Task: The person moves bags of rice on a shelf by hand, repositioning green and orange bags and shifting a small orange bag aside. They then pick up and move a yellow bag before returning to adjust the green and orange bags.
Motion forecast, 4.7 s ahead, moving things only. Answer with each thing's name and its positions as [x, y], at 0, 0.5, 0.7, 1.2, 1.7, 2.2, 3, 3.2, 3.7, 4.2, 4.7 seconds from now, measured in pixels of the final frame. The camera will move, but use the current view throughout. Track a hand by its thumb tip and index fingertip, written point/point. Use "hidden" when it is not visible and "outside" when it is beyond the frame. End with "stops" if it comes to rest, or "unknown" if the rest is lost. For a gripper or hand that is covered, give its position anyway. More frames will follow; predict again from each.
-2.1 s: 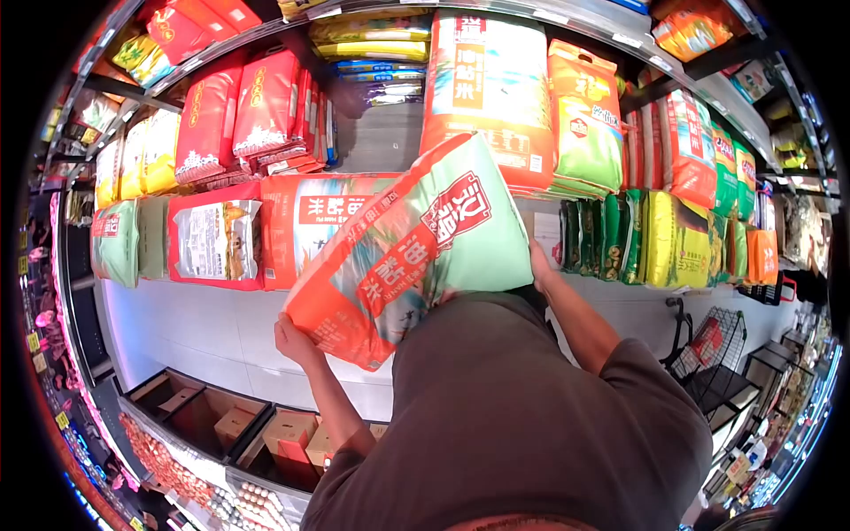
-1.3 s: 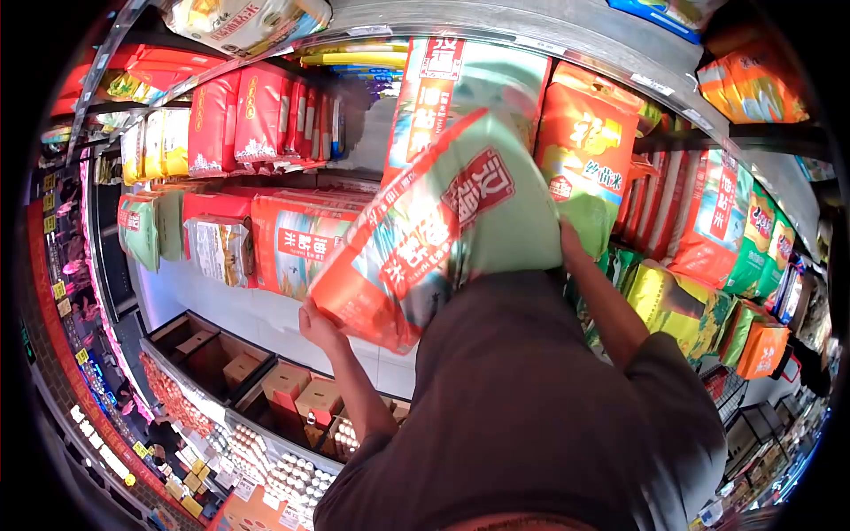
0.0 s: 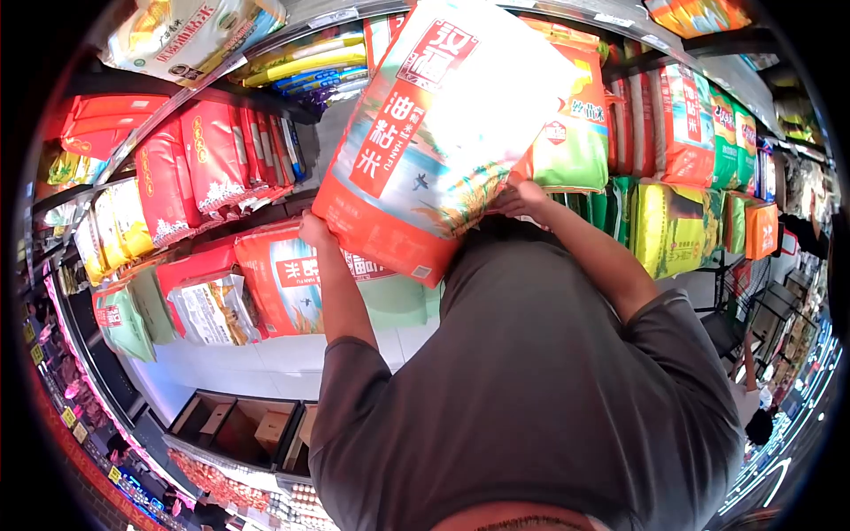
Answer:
left hand: [307, 205]/[315, 202] [315, 222]/[325, 216] [342, 243]/[353, 228] [391, 262]/[400, 249] [385, 263]/[399, 248] [387, 261]/[396, 247] [406, 273]/[407, 249] [411, 274]/[424, 260] [383, 360]/[386, 354] [376, 360]/[379, 355] [325, 319]/[327, 314]
right hand: [508, 174]/[497, 189] [511, 174]/[499, 183] [534, 140]/[524, 142] [530, 66]/[532, 48] [463, 31]/[463, 9] [522, 29]/[530, 9] [541, 57]/[536, 61] [558, 72]/[539, 70] [498, 181]/[481, 174] [466, 228]/[457, 228] [435, 306]/[436, 299]

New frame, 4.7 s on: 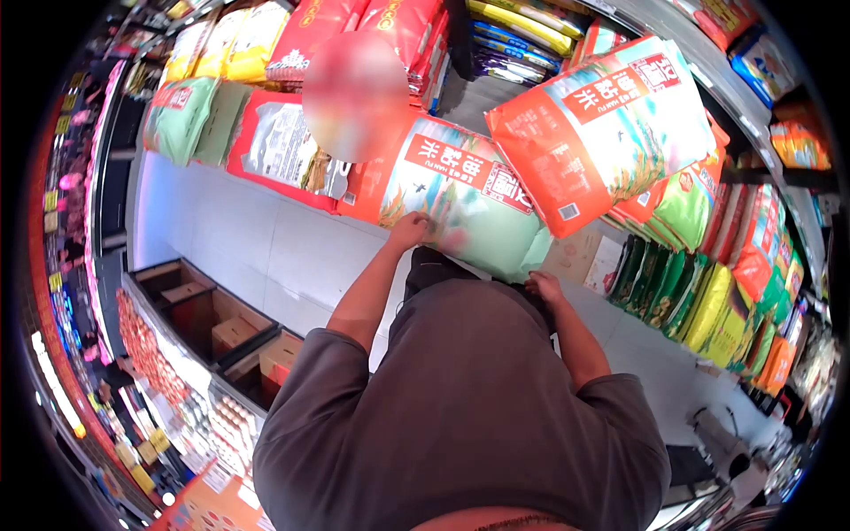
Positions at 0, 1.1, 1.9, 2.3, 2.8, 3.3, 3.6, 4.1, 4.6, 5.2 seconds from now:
large green and orange rice bag: [604, 130] [611, 128] [597, 140] [479, 177] [439, 173] [461, 176] [454, 176] [445, 170] [444, 180] [448, 183]
left hand: [424, 217]/[425, 216] [508, 127]/[513, 116] [491, 126]/[487, 124] [373, 137]/[383, 127] [335, 246]/[335, 223] [356, 253]/[373, 235] [354, 240]/[369, 230] [340, 214]/[333, 217] [329, 203]/[330, 204] [327, 197]/[329, 193]
right hand: [531, 270]/[529, 268] [565, 229]/[568, 213] [560, 238]/[560, 231] [400, 248]/[407, 242] [395, 247]/[391, 249] [591, 185]/[605, 198] [589, 175]/[589, 185] [579, 194]/[581, 210] [556, 243]/[556, 255] [557, 235]/[553, 250]

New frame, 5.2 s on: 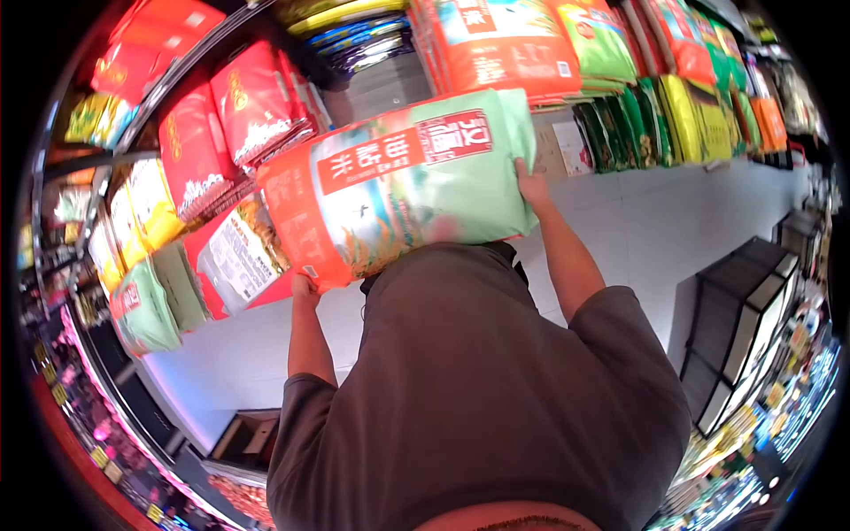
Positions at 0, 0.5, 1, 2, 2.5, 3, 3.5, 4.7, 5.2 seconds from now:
large green and orange rice bag: [396, 186] [394, 181] [408, 183] [398, 172] [409, 171] stops
small white and silver rice bag: [243, 255] [243, 255] [243, 255] [238, 261] [223, 262] [226, 263] [228, 274] [250, 256] [254, 254]
left hand: [309, 275]/[308, 271] [306, 262]/[312, 269] [315, 272]/[314, 269] [259, 261]/[276, 259] [247, 259]/[258, 260] [244, 269]/[253, 267] [230, 280]/[231, 274] [301, 342]/[305, 343] [310, 317]/[314, 316]
right hand: [517, 156]/[524, 170] [520, 157]/[519, 176] [520, 160]/[532, 157] [328, 231]/[328, 210] [265, 257]/[252, 238] [270, 298]/[268, 281] [269, 338]/[260, 328] [270, 294]/[274, 283] [467, 328]/[473, 326]

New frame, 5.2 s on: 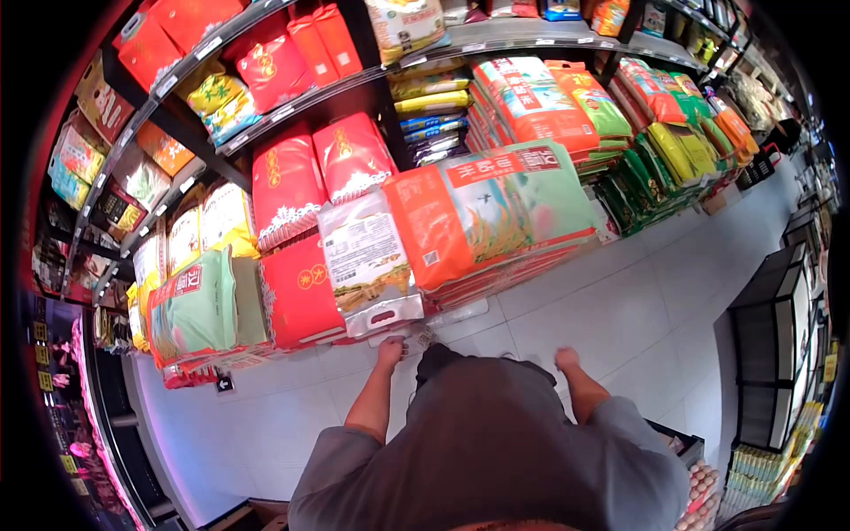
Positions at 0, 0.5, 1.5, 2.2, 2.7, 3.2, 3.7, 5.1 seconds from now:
left hand: [403, 334]/[406, 337] [479, 334]/[481, 332] [664, 119]/[654, 98] [769, 111]/[764, 69] [662, 157]/[655, 141] [600, 252]/[593, 248] [662, 167]/[659, 171] [697, 195]/[694, 199]
right hand: [554, 354]/[558, 353] [598, 386]/[589, 401] [816, 238]/[829, 229] [809, 184]/[814, 170] [691, 210]/[691, 205] [694, 288]/[691, 293] [707, 196]/[703, 196] [730, 197]/[728, 200]

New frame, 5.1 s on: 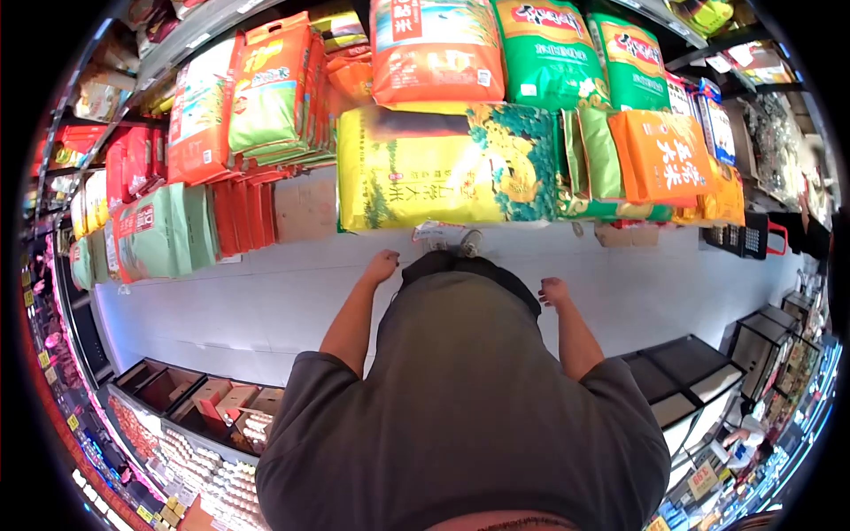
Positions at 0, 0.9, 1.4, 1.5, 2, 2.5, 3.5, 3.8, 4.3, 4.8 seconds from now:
small orange rice bag with white characters: [661, 157] [661, 157] [671, 157] [672, 157] [662, 161] [687, 281] [357, 440] [257, 410] [200, 386] [153, 386]
left hand: [393, 254]/[397, 254] [611, 186]/[604, 181] [647, 150]/[642, 162] [642, 136]/[639, 152] [597, 140]/[613, 157] unknown
right hand: [542, 277]/[539, 276] [710, 201]/[705, 206] [701, 142]/[699, 147] [702, 141]/[701, 148] [702, 141]/[706, 144] [658, 330]/[670, 281] [385, 489]/[377, 475] [284, 460]/[270, 448] [215, 419]/[208, 413] [159, 405]/[156, 401]

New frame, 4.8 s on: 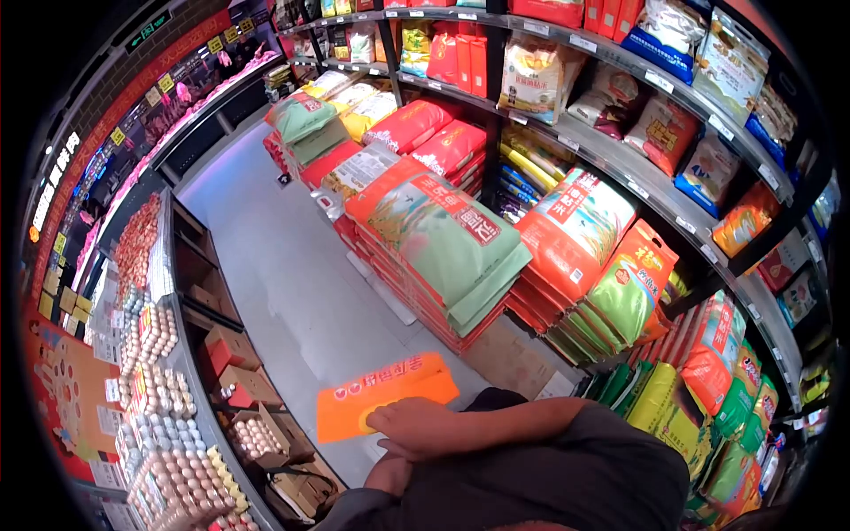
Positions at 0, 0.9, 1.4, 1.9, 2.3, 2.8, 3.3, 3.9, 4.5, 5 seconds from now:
small orange rice bag with white characters: [385, 398] [371, 184] [395, 189] [390, 187] [395, 189] [373, 193] [307, 187] [283, 157] [262, 116] [272, 100]
right hand: [388, 438]/[383, 425] [393, 145]/[394, 139] [424, 160]/[432, 161] [423, 161]/[435, 158] [425, 160]/[438, 162] [408, 169]/[420, 173] [336, 166]/[349, 164] [302, 138]/[312, 135] [269, 99]/[274, 98] [288, 87]/[292, 79]

